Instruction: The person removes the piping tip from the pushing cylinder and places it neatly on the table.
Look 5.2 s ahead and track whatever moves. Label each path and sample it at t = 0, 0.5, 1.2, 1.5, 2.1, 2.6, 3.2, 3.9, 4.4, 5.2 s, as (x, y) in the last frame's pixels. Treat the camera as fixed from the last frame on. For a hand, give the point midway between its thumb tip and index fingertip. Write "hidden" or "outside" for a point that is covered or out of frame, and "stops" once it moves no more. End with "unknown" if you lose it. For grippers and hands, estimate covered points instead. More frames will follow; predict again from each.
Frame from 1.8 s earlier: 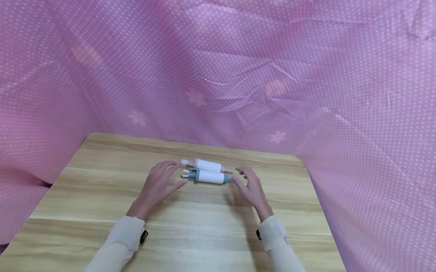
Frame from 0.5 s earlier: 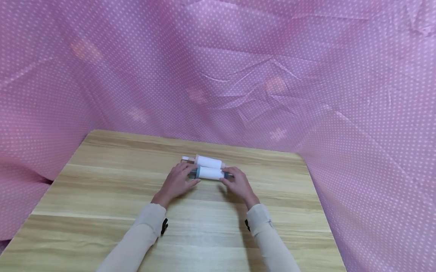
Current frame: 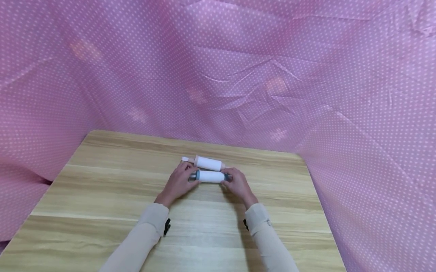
white piping cylinder with blue collar: (208, 177) (208, 178) (208, 181) (207, 181) (204, 178) (201, 176) (201, 174) (201, 174) (201, 173) (198, 172)
left hand: (197, 175) (198, 176) (198, 180) (197, 179) (193, 175) (189, 170) (187, 168) (186, 166) (187, 166) (184, 164)
right hand: (218, 177) (218, 177) (219, 179) (219, 180) (220, 175) (218, 172) (219, 171) (219, 174) (223, 165) (218, 172)

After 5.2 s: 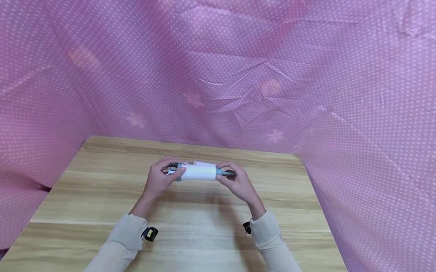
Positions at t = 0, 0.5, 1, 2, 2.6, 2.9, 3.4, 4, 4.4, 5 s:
white piping cylinder with blue collar: (195, 172) (193, 170) (193, 173) (195, 173) (174, 169) (168, 168) (155, 170) (159, 186) stops
blue coupler ring: (219, 172) (218, 171) (218, 172) (220, 171) (219, 169) (221, 171) (224, 172) (227, 175) stops
blue piping tip: (228, 173) (227, 172) (227, 172) (229, 172) (228, 171) (229, 173) (232, 174) (235, 176) stops
left hand: (181, 165) (179, 165) (179, 165) (178, 165) (175, 167) (167, 167) (152, 170) (145, 177) stops
right hand: (214, 173) (215, 170) (214, 172) (216, 172) (216, 169) (218, 171) (221, 171) (223, 174) stops

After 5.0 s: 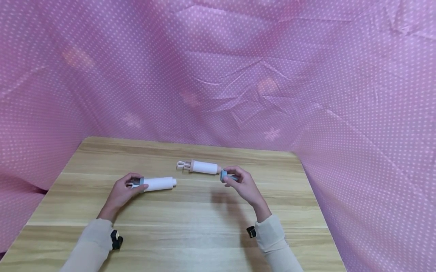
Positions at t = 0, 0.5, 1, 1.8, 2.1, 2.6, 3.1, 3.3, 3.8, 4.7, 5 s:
white piping cylinder with blue collar: (156, 184) (152, 194) stops
blue coupler ring: (223, 176) (222, 175) (221, 170) (209, 172) (207, 174) (204, 175) stops
blue piping tip: (232, 178) (229, 175) (229, 171) (216, 173) (214, 176) (211, 176) (209, 176) (209, 175) (209, 175) (207, 175) (198, 173)
left hand: (142, 180) (148, 173) (169, 168) (194, 168) (201, 174) stops
right hand: (221, 174) (219, 173) (219, 171) (206, 174) (204, 176) (203, 178) (211, 177) (211, 176) (210, 176) (207, 175) (206, 175)

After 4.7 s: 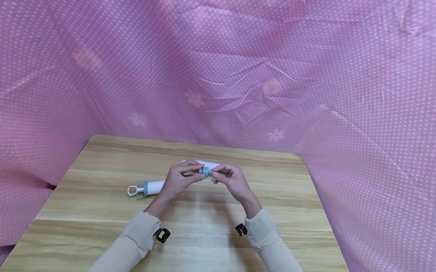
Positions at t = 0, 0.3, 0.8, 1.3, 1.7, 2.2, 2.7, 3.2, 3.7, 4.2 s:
blue coupler ring: (206, 172) (206, 171) (208, 174) (208, 172) (210, 172) (222, 167) (226, 172) (232, 179) (233, 184) (233, 187)
blue piping tip: (210, 173) (201, 171) (202, 173) (202, 172) (203, 171) (196, 169) (197, 173) (203, 180) (206, 185) (206, 188)
left hand: (201, 171) (201, 171) (203, 172) (203, 171) (202, 171) (194, 166) (195, 170) (198, 177) (200, 181) (201, 185)
right hand: (209, 173) (209, 173) (209, 175) (207, 169) (208, 170) (219, 167) (223, 172) (229, 178) (230, 183) (229, 185)

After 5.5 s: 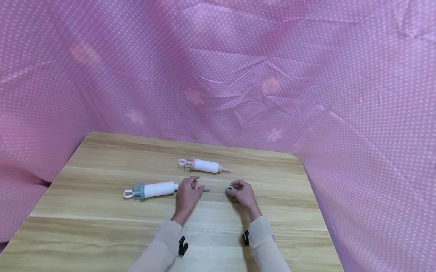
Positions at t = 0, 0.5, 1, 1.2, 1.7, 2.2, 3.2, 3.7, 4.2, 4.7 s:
pink piping tip with coupler ring: (222, 169) (222, 169) (222, 167) (221, 168) (220, 168) (227, 163) stops
left hand: (199, 181) (189, 159) (187, 153) (188, 156) (190, 157) (194, 154) (189, 153) (187, 155) stops
right hand: (226, 187) (226, 171) (220, 163) (218, 164) (215, 165) (221, 161) (221, 159) (219, 162) (220, 159) (218, 162)

